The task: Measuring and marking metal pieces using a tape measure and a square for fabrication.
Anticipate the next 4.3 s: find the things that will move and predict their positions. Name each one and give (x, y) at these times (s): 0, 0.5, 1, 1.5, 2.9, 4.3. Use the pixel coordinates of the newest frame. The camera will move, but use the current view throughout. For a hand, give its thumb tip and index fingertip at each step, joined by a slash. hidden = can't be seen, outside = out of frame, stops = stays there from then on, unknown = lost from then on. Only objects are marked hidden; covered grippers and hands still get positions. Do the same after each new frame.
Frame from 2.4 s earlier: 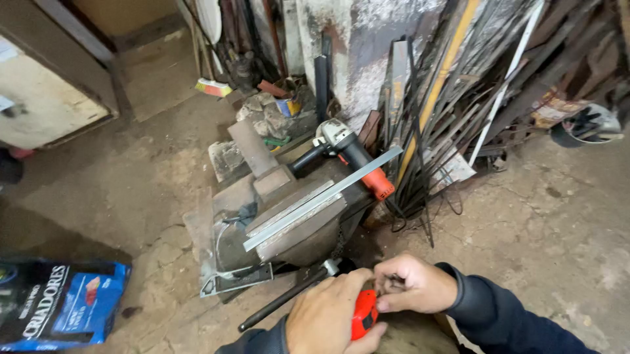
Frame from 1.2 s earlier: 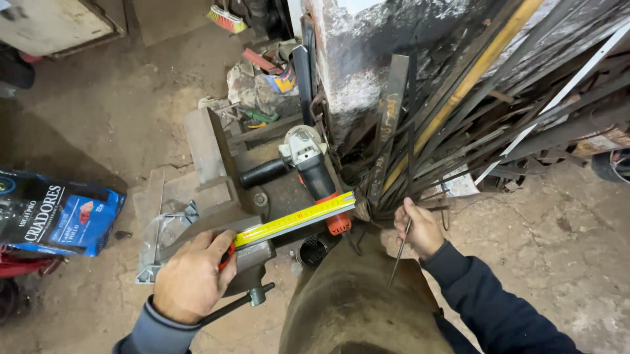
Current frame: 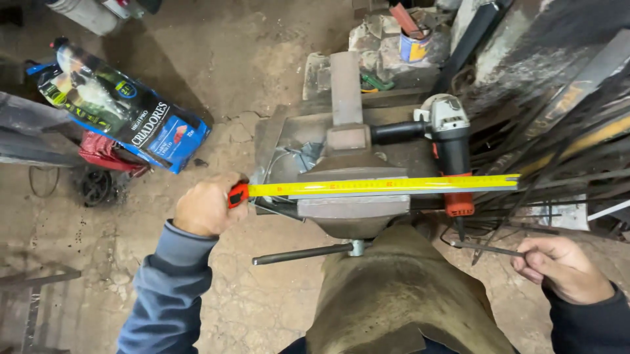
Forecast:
red tape measure with yellow blade: (238, 195) (276, 191) (277, 191) (269, 197) (278, 186) (283, 189)
thin pointed metal scriber: (497, 251) (497, 193) (465, 169) (452, 185) hidden (278, 173)
left hand: (245, 204)/(243, 185) (283, 197)/(281, 181) (284, 207)/(281, 179) (276, 219)/(271, 181) (277, 197)/(280, 173) (280, 195)/(282, 180)
right hand: (530, 256)/(517, 260) (534, 218)/(515, 222) (506, 189)/(504, 191) (490, 199)/(494, 200) (409, 313)/(405, 277) (471, 188)/(464, 174)

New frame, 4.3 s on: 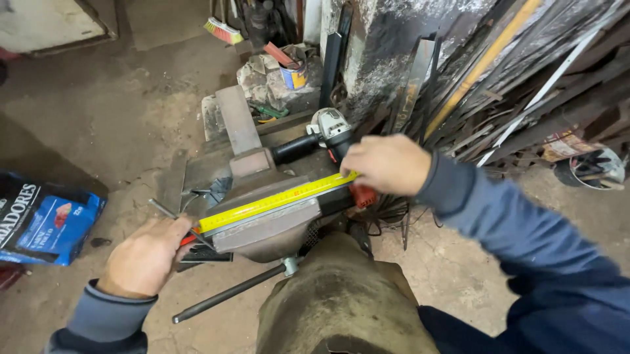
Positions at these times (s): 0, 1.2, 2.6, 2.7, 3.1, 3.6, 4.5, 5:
red tape measure with yellow blade: (188, 238) (201, 240) (199, 263) (205, 258) (217, 253) (226, 245) (225, 251) (228, 244)
thin pointed metal scriber: (181, 224) (182, 233) (171, 258) (168, 281) (299, 285) (354, 255) (368, 252) (317, 275)
left hand: (189, 245)/(187, 230) (192, 251)/(189, 234) (197, 278)/(180, 255) (196, 275)/(173, 266) (294, 270)/(346, 282) (373, 215)/(367, 208) (378, 266)/(377, 253) (363, 259)/(365, 259)
right hand: (355, 185)/(347, 174) (360, 183)/(333, 202) (363, 179)/(327, 202) (361, 178)/(328, 201) (363, 184)/(334, 203) (370, 187)/(337, 204) (371, 185)/(336, 205) (366, 187)/(336, 205)

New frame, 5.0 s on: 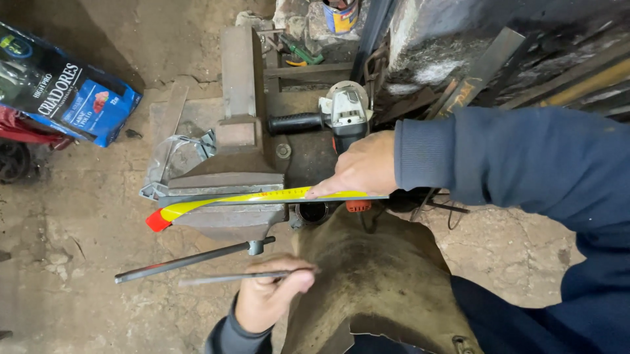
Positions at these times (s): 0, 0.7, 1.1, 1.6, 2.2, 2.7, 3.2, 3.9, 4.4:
thin pointed metal scriber: (251, 275) (317, 266) (318, 264) (328, 266) (319, 267) (321, 265) (316, 268) (291, 262) (288, 258)
left hand: (307, 275)/(312, 273) (347, 220)/(342, 211) (348, 218)/(343, 208) (349, 216)/(347, 205) (349, 219)/(346, 209) (349, 217)/(347, 206) (345, 234)/(342, 226) (317, 221)/(312, 213) (315, 218)/(309, 212)

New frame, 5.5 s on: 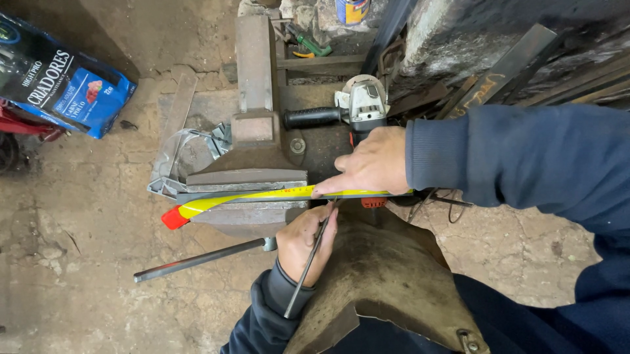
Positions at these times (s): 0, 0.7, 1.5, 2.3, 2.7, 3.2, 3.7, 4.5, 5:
red tape measure with yellow blade: (174, 218) (173, 217) (167, 216) (168, 211) (152, 215) (129, 210) (131, 207) (135, 208) (127, 209)
thin pointed metal scriber: (310, 259) (307, 258) (289, 289) (170, 227) (131, 250) (91, 208) (92, 202) (85, 207) (177, 275)
left hand: (336, 214)/(329, 211) (334, 215)/(328, 209) (320, 233)/(324, 220) (197, 221)/(173, 205) (168, 225)/(139, 213) (124, 194)/(133, 206) (124, 188)/(135, 209) (97, 179)/(124, 210) (213, 259)/(226, 249)
right hand: (362, 185)/(311, 194) (358, 185)/(312, 193) (353, 181)/(311, 193) (346, 174)/(293, 186) (344, 180)/(292, 186) (352, 187)/(291, 188) (275, 188)/(248, 195) (268, 184)/(233, 195) (267, 186)/(235, 195)

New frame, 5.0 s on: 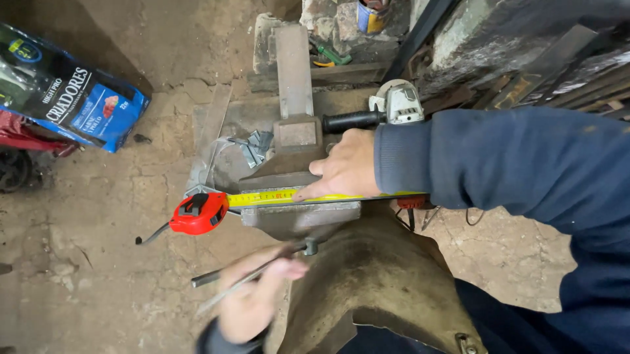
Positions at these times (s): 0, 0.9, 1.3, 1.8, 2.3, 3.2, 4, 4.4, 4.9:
red tape measure with yellow blade: (199, 213) (211, 208) (211, 210) (213, 207) (208, 207) (199, 211) stops
thin pointed metal scriber: (246, 279) (187, 219) (188, 222) (190, 220) (181, 219) (315, 265) (321, 254) (331, 260) (331, 257)
left hand: (280, 263)/(290, 253) (229, 214)/(188, 209) (226, 214)/(190, 212) (229, 213)/(194, 204) (226, 214)/(187, 203) (340, 242)/(336, 229) (344, 227)/(339, 218) (349, 228)/(347, 210) (352, 223)/(350, 208)
right hand: (333, 189)/(298, 199) (329, 195)/(297, 201) (329, 198)/(300, 200) (332, 197)/(295, 202) (335, 197)/(301, 201) (345, 193)/(306, 203) (356, 192)/(308, 204) (358, 195)/(308, 203) (350, 194)/(308, 203)

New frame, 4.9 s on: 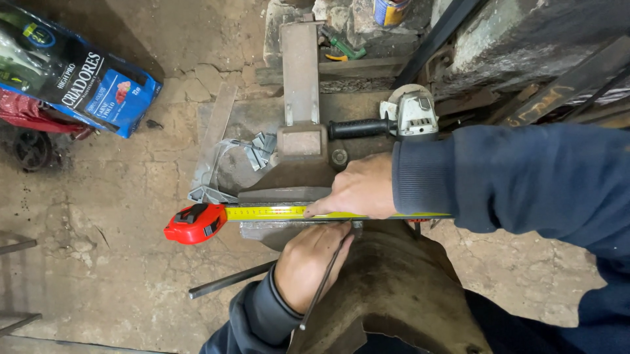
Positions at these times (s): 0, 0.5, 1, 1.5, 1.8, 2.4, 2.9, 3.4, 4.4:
thin pointed metal scriber: (326, 276) (330, 253) (246, 300) (186, 248) stops
left hand: (349, 241)/(348, 226) (355, 227)/(342, 230) (264, 274)/(271, 253) (219, 226)/(188, 231) (214, 227)/(185, 230) (215, 230)/(185, 231) (214, 231)/(184, 228) (208, 233)/(183, 216) (204, 237)/(179, 239)
right hand: (349, 207)/(306, 215) (353, 203)/(304, 213) (356, 204)/(304, 215) (335, 209)/(306, 212) (347, 202)/(307, 208) (348, 203)/(311, 210) (345, 207)/(314, 210) (350, 199)/(310, 208) (350, 203)/(313, 210)

